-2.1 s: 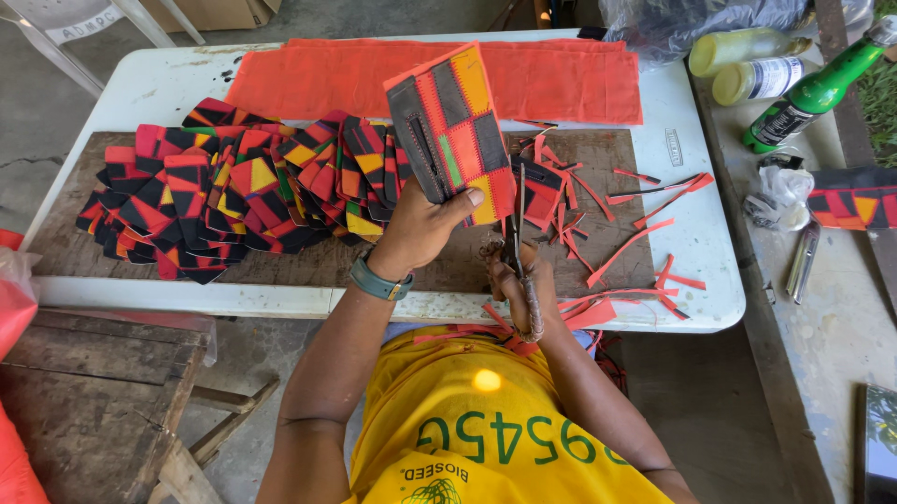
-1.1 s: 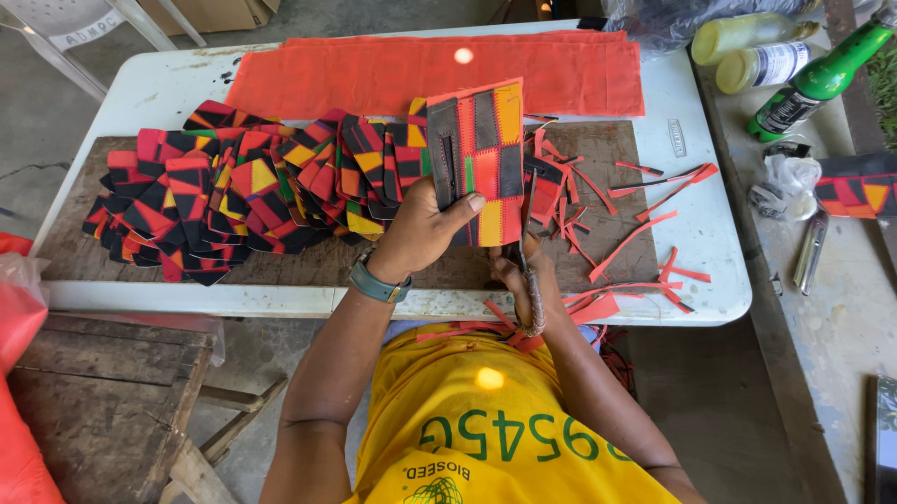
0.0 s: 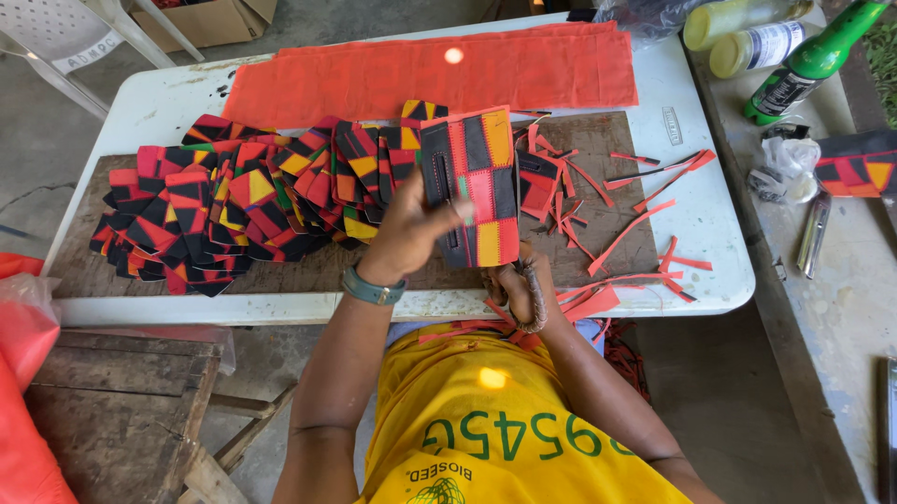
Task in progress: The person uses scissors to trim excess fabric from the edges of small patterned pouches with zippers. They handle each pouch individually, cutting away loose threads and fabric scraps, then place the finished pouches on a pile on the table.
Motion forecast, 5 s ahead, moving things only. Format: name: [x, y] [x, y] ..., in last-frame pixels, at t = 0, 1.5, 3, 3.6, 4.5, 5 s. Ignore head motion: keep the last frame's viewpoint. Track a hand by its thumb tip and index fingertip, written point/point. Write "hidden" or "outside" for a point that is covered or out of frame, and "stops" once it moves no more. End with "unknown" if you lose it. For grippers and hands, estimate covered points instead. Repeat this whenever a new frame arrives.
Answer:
large metal scissors with wrapped handles: [521, 252] [542, 227] [520, 232] [519, 234] [525, 231] [528, 227]
patchwork zipper pouch with yellow corner squares: [471, 186] [480, 229] [440, 170] [443, 154] [447, 184] [452, 179]
left hand: [473, 204]/[475, 172] [476, 221]/[483, 176] [497, 175]/[489, 160] [490, 174]/[480, 152] [495, 196]/[492, 180] [498, 197]/[494, 183]
right hand: [492, 258]/[491, 270] [515, 239]/[513, 257] [498, 242]/[495, 240] [496, 250]/[497, 266] [502, 241]/[500, 247] [504, 245]/[500, 245]

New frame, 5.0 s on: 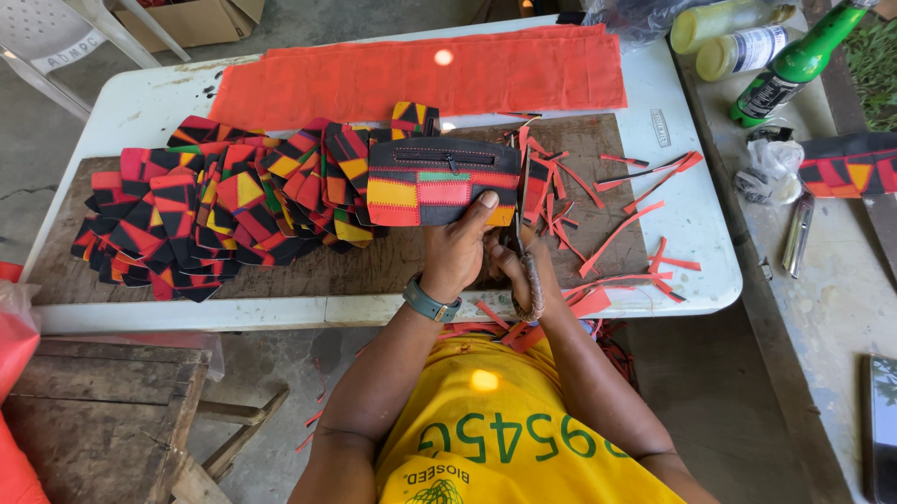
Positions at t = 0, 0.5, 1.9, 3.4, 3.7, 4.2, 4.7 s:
large metal scissors with wrapped handles: [519, 228] [523, 228] [593, 211] [630, 205] [648, 196] [609, 206] [523, 247]
patchwork zipper pouch with yellow corner squares: [443, 181] [446, 186] [336, 155] [351, 155] stops
patchwork zipper pouch with green patch: [533, 182] [533, 182] [533, 182] [582, 191] [616, 182] [547, 135] [545, 98]
left hand: [489, 199]/[485, 185] [492, 202]/[489, 189] [432, 179]/[409, 163] [509, 187]/[500, 155] [504, 168]/[518, 136] [508, 163]/[504, 134] [482, 126]/[483, 103]
right hand: [495, 247]/[491, 246] [500, 244]/[492, 243] [567, 222]/[562, 240] [589, 208]/[584, 211] [593, 201]/[604, 193] [548, 228]/[558, 232] [502, 280]/[488, 270]

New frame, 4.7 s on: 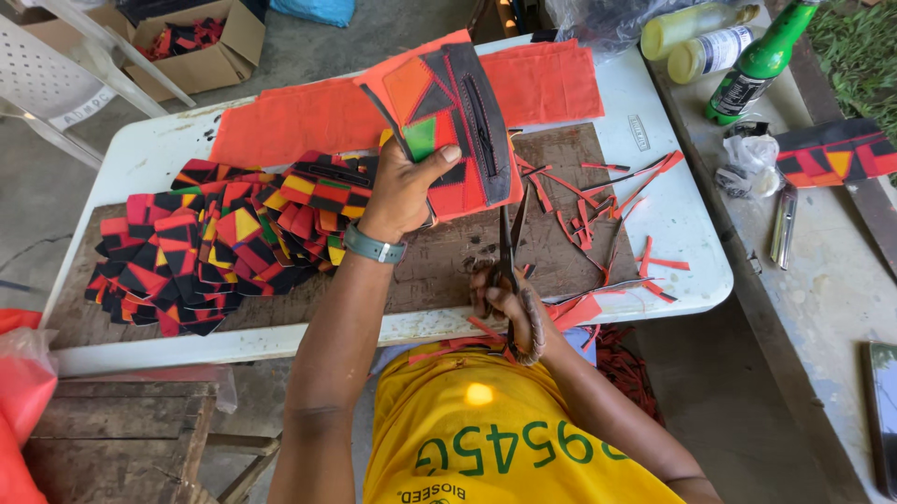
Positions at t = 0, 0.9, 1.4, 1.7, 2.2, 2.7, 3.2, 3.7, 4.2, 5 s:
large metal scissors with wrapped handles: [509, 262] [504, 260] [505, 260] [510, 257] [529, 251] [527, 256] [528, 249] [527, 251] [524, 254] [523, 259]
patchwork zipper pouch with green patch: [446, 130] [439, 153] [435, 157] [439, 154] [499, 141] [490, 145] [482, 149] [480, 152] [478, 161] [472, 175]
left hand: [455, 150]/[455, 129] [451, 177]/[451, 167] [449, 181]/[447, 165] [454, 174]/[452, 151] [494, 135]/[498, 109] [487, 140]/[489, 125] [477, 145]/[477, 128] [475, 151]/[477, 134] [475, 158]/[476, 142] [471, 172]/[474, 148]
right hand: [490, 295]/[477, 286] [484, 277]/[483, 267] [485, 274]/[486, 282] [490, 272]/[488, 284] [504, 265]/[499, 274] [506, 279]/[498, 277] [505, 267]/[500, 256] [505, 266]/[504, 274] [503, 268]/[499, 276] [502, 272]/[490, 278]

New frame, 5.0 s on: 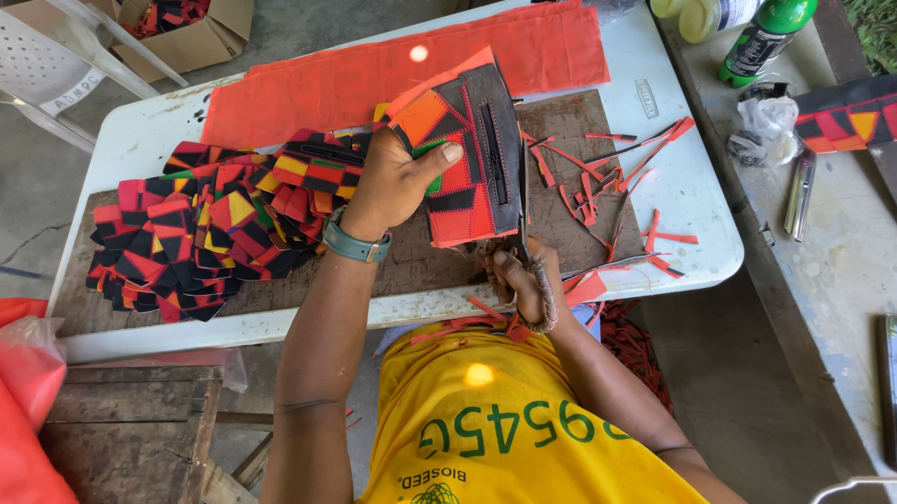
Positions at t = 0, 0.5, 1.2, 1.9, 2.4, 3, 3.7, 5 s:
large metal scissors with wrapped handles: [521, 238] [519, 242] [518, 241] [552, 267] [514, 263] [515, 261] [501, 253] [570, 170]
patchwork zipper pouch with green patch: [461, 151] [469, 168] [461, 171] [529, 165] [472, 209] [463, 216] [446, 232] [443, 189]
patchwork panel with orange backing: hidden hidden hidden [628, 170] [539, 199] [524, 221] [510, 240] hidden
left hand: [458, 148]/[461, 122] [467, 160]/[472, 131] [459, 165]/[464, 136] [529, 158]/[534, 112] [469, 199]/[475, 177] [461, 203]/[466, 173] [447, 224]/[455, 195] [499, 230]/[496, 220]
right hand: [499, 252]/[488, 259] [498, 255]/[485, 264] [498, 255]/[492, 265] [526, 264]/[520, 280] [487, 272]/[481, 291] [495, 265]/[488, 270] [484, 260]/[473, 253] [516, 191]/[514, 192]

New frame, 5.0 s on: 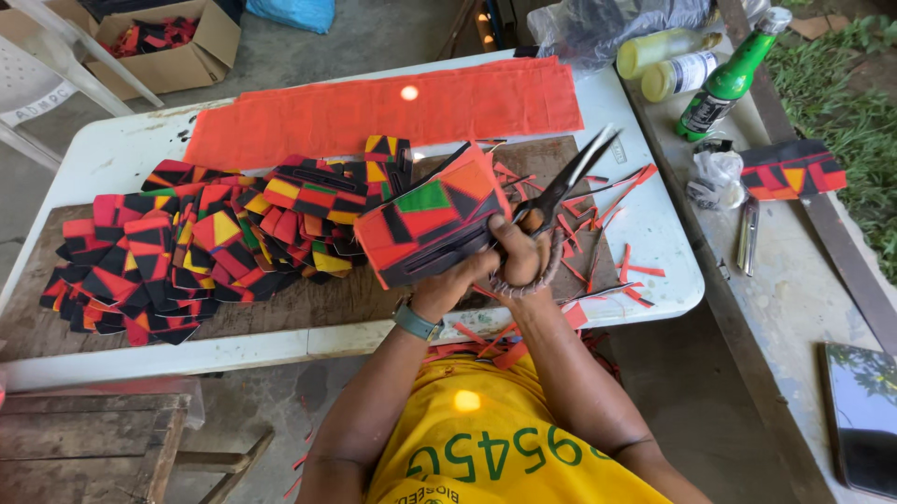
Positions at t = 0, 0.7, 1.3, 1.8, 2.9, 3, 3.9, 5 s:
large metal scissors with wrapped handles: [549, 203] [488, 258] [472, 260] [473, 259] [479, 260] [478, 263] [490, 257] [484, 270]
patchwork zipper pouch with green patch: [432, 217] [363, 198] [379, 198] [383, 200] [395, 213] [399, 211] [419, 216] [417, 179]
left hand: [484, 256]/[480, 247] [429, 208]/[428, 195] [437, 210]/[432, 203] [441, 214]/[434, 203] [452, 231]/[449, 222] [451, 231]/[448, 219] [453, 244]/[451, 231] [428, 229]/[435, 202]
right hand: [501, 220]/[498, 222] [473, 291]/[458, 285] [458, 283]/[453, 270] [454, 278]/[453, 278] [458, 274]/[454, 279] [458, 274]/[454, 282] [468, 277]/[459, 268] [464, 296]/[460, 283]

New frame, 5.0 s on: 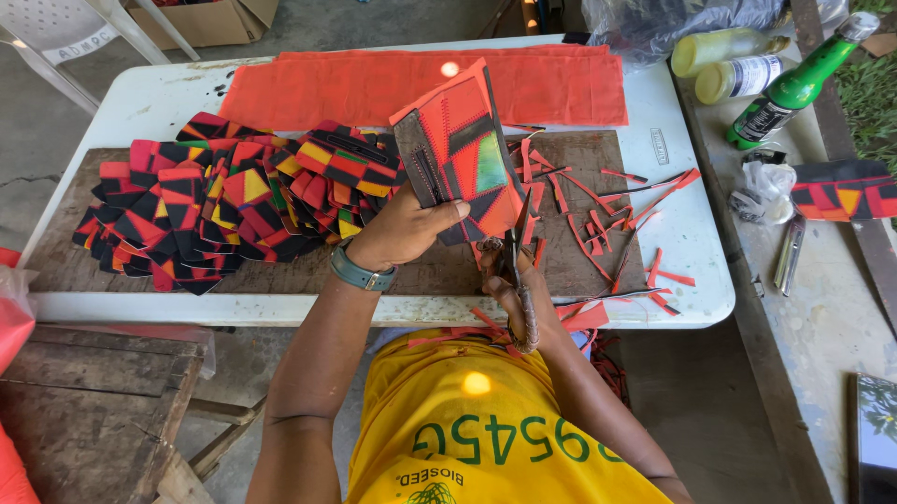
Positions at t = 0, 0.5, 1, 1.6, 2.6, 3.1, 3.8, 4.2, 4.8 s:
large metal scissors with wrapped handles: [513, 258] [512, 258] [510, 261] [515, 267] [519, 262] [523, 265] [525, 265] [540, 222] [571, 190]
patchwork zipper pouch with green patch: [460, 154] [460, 152] [459, 157] [470, 185] [475, 217] [486, 236] [483, 257] [474, 221] [470, 183]
left hand: [465, 207]/[475, 181] [464, 203]/[475, 172] [463, 183]/[471, 166] [473, 206]/[479, 187] [479, 235]/[486, 214] [480, 216]/[482, 188] [483, 234]/[484, 215] [478, 205]/[486, 182] [513, 207]/[513, 199]
right hand: [489, 281]/[487, 267] [492, 275]/[488, 279] [485, 278]/[486, 286] [494, 284]/[490, 284] [484, 274]/[482, 275] [488, 275]/[482, 260] [495, 271]/[485, 254] [515, 245]/[512, 262] [527, 215]/[529, 223]

